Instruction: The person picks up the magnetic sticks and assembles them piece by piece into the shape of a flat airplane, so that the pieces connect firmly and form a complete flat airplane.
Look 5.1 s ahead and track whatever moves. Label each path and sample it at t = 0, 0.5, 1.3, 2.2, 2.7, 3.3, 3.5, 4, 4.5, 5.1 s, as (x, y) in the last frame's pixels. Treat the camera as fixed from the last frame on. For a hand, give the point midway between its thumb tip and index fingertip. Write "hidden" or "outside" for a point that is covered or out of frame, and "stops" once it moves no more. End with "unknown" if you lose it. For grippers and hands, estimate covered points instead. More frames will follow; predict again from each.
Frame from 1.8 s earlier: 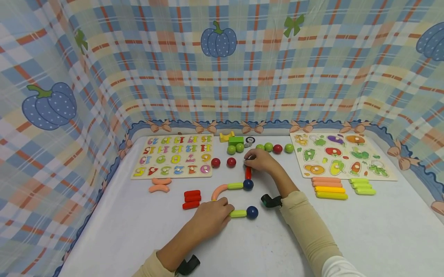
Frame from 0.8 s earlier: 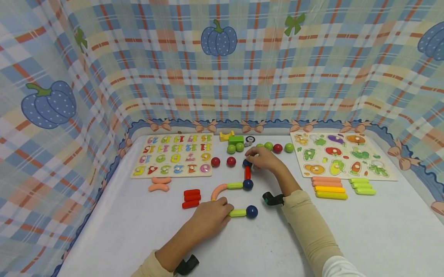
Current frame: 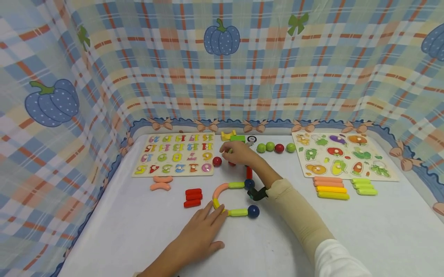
pink curved magnetic stick: (163, 179) (163, 179) (163, 181) (186, 183) (223, 159) (261, 153) (260, 155) stops
right hand: (223, 154) (178, 173) (172, 184) (188, 182) (225, 153) (264, 150) (263, 152) (257, 155) (259, 155) (278, 160)

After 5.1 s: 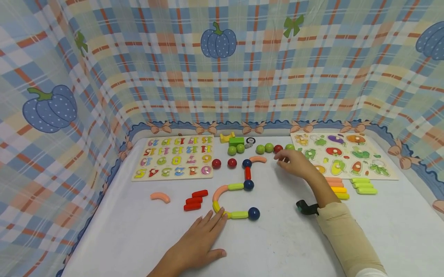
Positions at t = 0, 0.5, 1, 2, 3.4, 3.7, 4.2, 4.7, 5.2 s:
red magnetic ball: (278, 149) (278, 149) (278, 150) (269, 159) stops
long yellow magnetic stick: (338, 196) (338, 196) (338, 196) (338, 196) (333, 201) (301, 206) (274, 176) stops
right hand: (277, 161) (300, 173) (279, 149) (266, 159) (325, 202) (296, 200) (274, 175) (272, 172) (272, 181)

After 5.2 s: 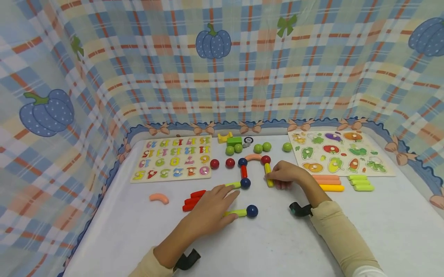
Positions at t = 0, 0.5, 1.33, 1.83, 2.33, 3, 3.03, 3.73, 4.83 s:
red magnetic ball: (230, 163) (230, 163) (230, 163) (230, 163) (230, 163) (248, 172) (248, 172) (269, 182) (267, 183)
left hand: (241, 205) (255, 192) unknown

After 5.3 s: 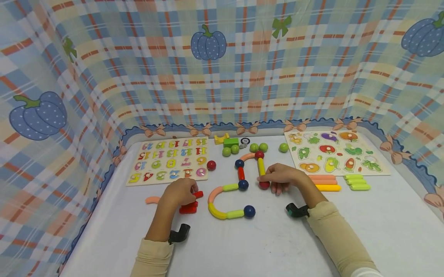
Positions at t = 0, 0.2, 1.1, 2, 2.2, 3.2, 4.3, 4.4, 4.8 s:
short red magnetic stick: (196, 195) (196, 195) (257, 181) (257, 184) (256, 184) (252, 182) stops
left hand: (199, 195) (199, 194) (257, 182) (257, 184) (255, 183) (217, 188) (216, 188) (216, 188) (205, 182)

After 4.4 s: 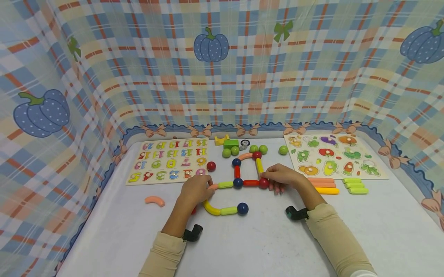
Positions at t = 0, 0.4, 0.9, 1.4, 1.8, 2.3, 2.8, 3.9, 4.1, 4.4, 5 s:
short red magnetic stick: (188, 205) (188, 205) (189, 204) (189, 205) (192, 200) (245, 238) (247, 229) (244, 225) stops
left hand: (216, 189) (205, 183) (195, 204) (194, 206) (200, 201) (251, 239) (252, 238) (248, 234) stops
right hand: (263, 178) (265, 177) (265, 176) (265, 176) (265, 176) (266, 176) (265, 176) (272, 160) (269, 150) (231, 158) (213, 169)

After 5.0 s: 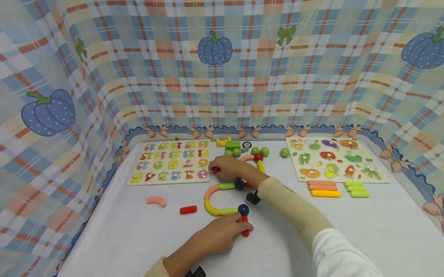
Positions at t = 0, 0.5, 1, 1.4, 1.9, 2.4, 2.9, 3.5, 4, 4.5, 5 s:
red magnetic ball: (216, 168) (255, 186) (257, 250) (247, 242) stops
pink curved magnetic stick: (157, 200) (157, 200) (157, 200) (157, 200) (157, 200) (158, 200) (168, 194) (254, 227) (267, 242) (263, 242) (264, 240)
left hand: (248, 233) (249, 233) (249, 231) (249, 230) (227, 215) (157, 201) (170, 197) (252, 228) (253, 244) stops
right hand: (214, 171) (251, 186) (254, 247) (245, 244) (251, 231) (257, 221) (257, 221) (253, 226) (266, 242) (261, 242) (261, 240)

